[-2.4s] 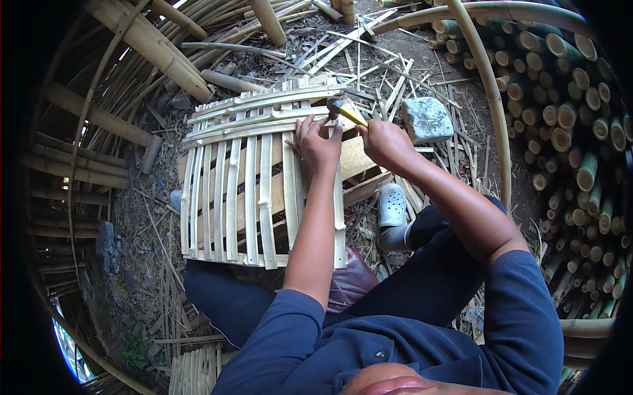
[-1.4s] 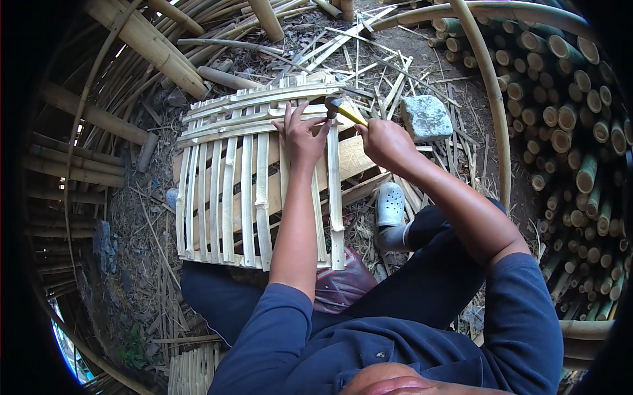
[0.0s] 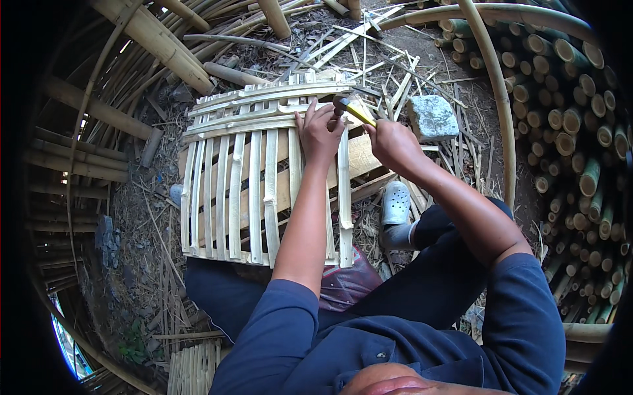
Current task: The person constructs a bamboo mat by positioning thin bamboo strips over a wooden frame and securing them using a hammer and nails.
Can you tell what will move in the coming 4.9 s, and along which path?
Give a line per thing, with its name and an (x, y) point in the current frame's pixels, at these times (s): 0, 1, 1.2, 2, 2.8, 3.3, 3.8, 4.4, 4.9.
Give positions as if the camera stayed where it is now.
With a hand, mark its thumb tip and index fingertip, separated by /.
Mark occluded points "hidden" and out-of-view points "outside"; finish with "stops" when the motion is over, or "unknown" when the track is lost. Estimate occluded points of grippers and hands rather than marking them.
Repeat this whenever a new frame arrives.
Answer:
left hand: (343, 120)/(338, 118) (344, 120)/(341, 118) (343, 121)/(340, 119) (343, 121)/(341, 117) (344, 121)/(341, 119) (341, 122)/(339, 119) (341, 121)/(338, 119) (344, 120)/(341, 117) (327, 118)/(327, 114)

